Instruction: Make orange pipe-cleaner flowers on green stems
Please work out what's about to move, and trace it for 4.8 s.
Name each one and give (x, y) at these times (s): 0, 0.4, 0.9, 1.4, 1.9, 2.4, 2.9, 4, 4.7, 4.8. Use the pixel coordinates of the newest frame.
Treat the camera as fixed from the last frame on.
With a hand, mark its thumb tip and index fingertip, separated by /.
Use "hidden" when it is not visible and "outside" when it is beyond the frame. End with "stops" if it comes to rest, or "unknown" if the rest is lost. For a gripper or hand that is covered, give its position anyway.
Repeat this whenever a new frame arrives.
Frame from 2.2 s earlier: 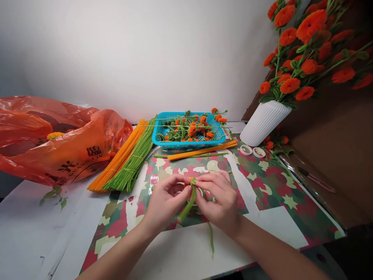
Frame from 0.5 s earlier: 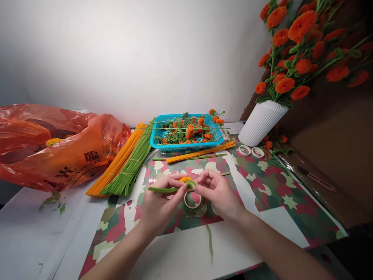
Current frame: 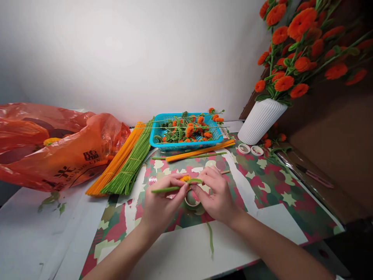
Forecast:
orange pipe-cleaner flower with green stem: (187, 181) (192, 190) (191, 185) (192, 203) (183, 196) (186, 179) (190, 186) (189, 184) stops
left hand: (187, 186)/(186, 189) (185, 198)/(194, 197) (193, 188)/(191, 188) (193, 201)/(185, 195) (185, 180)/(190, 191) (187, 184)/(188, 175) (189, 187)/(188, 193) (185, 182)/(188, 186) stops
right hand: (193, 184)/(191, 188) (190, 189)/(195, 194) (195, 182)/(194, 186) (192, 185)/(187, 177) (189, 190)/(187, 187) (197, 178)/(200, 171) (195, 188)/(200, 182) (193, 182)/(194, 196) (194, 185)/(203, 175) (194, 185)/(198, 179)

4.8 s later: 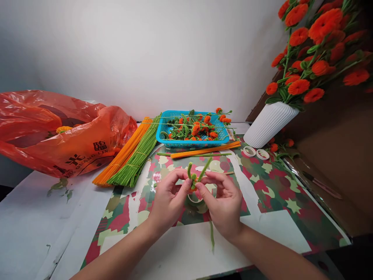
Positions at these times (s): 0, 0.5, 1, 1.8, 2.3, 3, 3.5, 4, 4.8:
left hand: (191, 179)/(192, 185) (191, 181)/(193, 180) (192, 177)/(191, 181) (189, 185)/(194, 187) (191, 178)/(191, 180) (190, 174)/(190, 176) (189, 179)/(191, 180) (190, 180)/(192, 181) (196, 185)/(197, 177)
right hand: (199, 183)/(204, 177) (201, 184)/(191, 185) (198, 182)/(192, 184) (196, 181)/(203, 182) (199, 177)/(196, 183) (202, 179)/(200, 177) (200, 178)/(198, 185) (199, 177)/(201, 183) (198, 184)/(202, 191)

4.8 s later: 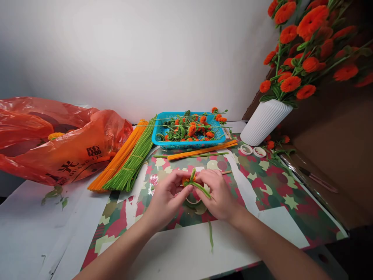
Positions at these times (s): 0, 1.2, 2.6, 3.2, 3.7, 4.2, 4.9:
left hand: (193, 186)/(194, 178) (191, 189)/(191, 182) (189, 184)/(194, 178) (191, 180)/(189, 170) (191, 179)/(188, 174) (193, 181)/(189, 176) (190, 179)/(183, 180)
right hand: (195, 185)/(199, 192) (194, 181)/(196, 185) (197, 184)/(191, 188) (197, 181)/(194, 182) (193, 183)/(196, 190) (194, 182)/(198, 189) (196, 182)/(190, 186)

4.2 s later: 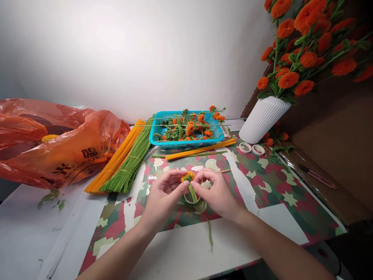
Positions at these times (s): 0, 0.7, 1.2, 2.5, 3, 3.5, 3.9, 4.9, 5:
orange pipe-cleaner flower with green stem: (188, 180) (187, 179) (184, 179) (188, 179) (189, 178) (188, 178) (189, 181) (185, 186) (185, 187)
left hand: (191, 181)/(187, 175) (188, 178)/(181, 180) (186, 178)/(179, 179) (187, 184)/(184, 183) (191, 178)/(186, 176) (192, 184)/(189, 171) (190, 182)/(193, 172) (189, 177)/(190, 178) (189, 177)/(189, 178)
right hand: (192, 181)/(196, 188) (195, 182)/(188, 186) (194, 181)/(188, 185) (192, 177)/(193, 185) (194, 177)/(196, 175) (194, 179)/(192, 173) (193, 185)/(184, 175) (192, 185)/(190, 190) (192, 186)/(189, 190)

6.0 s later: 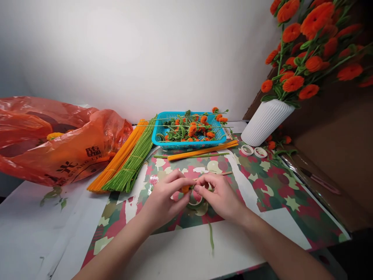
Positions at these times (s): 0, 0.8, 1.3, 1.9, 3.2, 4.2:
orange pipe-cleaner flower with green stem: (187, 188) (186, 186) (186, 186) (191, 182) (192, 186) (190, 177)
left hand: (189, 190)/(198, 185) (190, 188)/(193, 186) (188, 188)/(195, 185) (187, 190)/(197, 187) (191, 182)/(189, 184) (188, 176)/(183, 181)

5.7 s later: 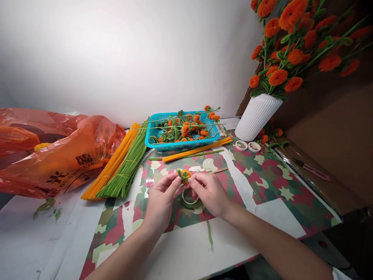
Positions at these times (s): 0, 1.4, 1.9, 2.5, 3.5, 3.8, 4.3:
orange pipe-cleaner flower with green stem: (184, 176) (190, 186) (185, 183) (184, 179) stops
left hand: (183, 177)/(182, 174) (189, 189)/(194, 181) (187, 188)/(185, 181) (183, 187)/(179, 186) (182, 177)/(179, 178) (183, 180)/(179, 175) (183, 180)/(183, 172)
right hand: (190, 178)/(195, 193) (193, 189)/(197, 195) (190, 187)/(184, 181) (188, 185)/(193, 191) (191, 179)/(190, 179) (188, 181)/(192, 180) (190, 179)/(193, 177)

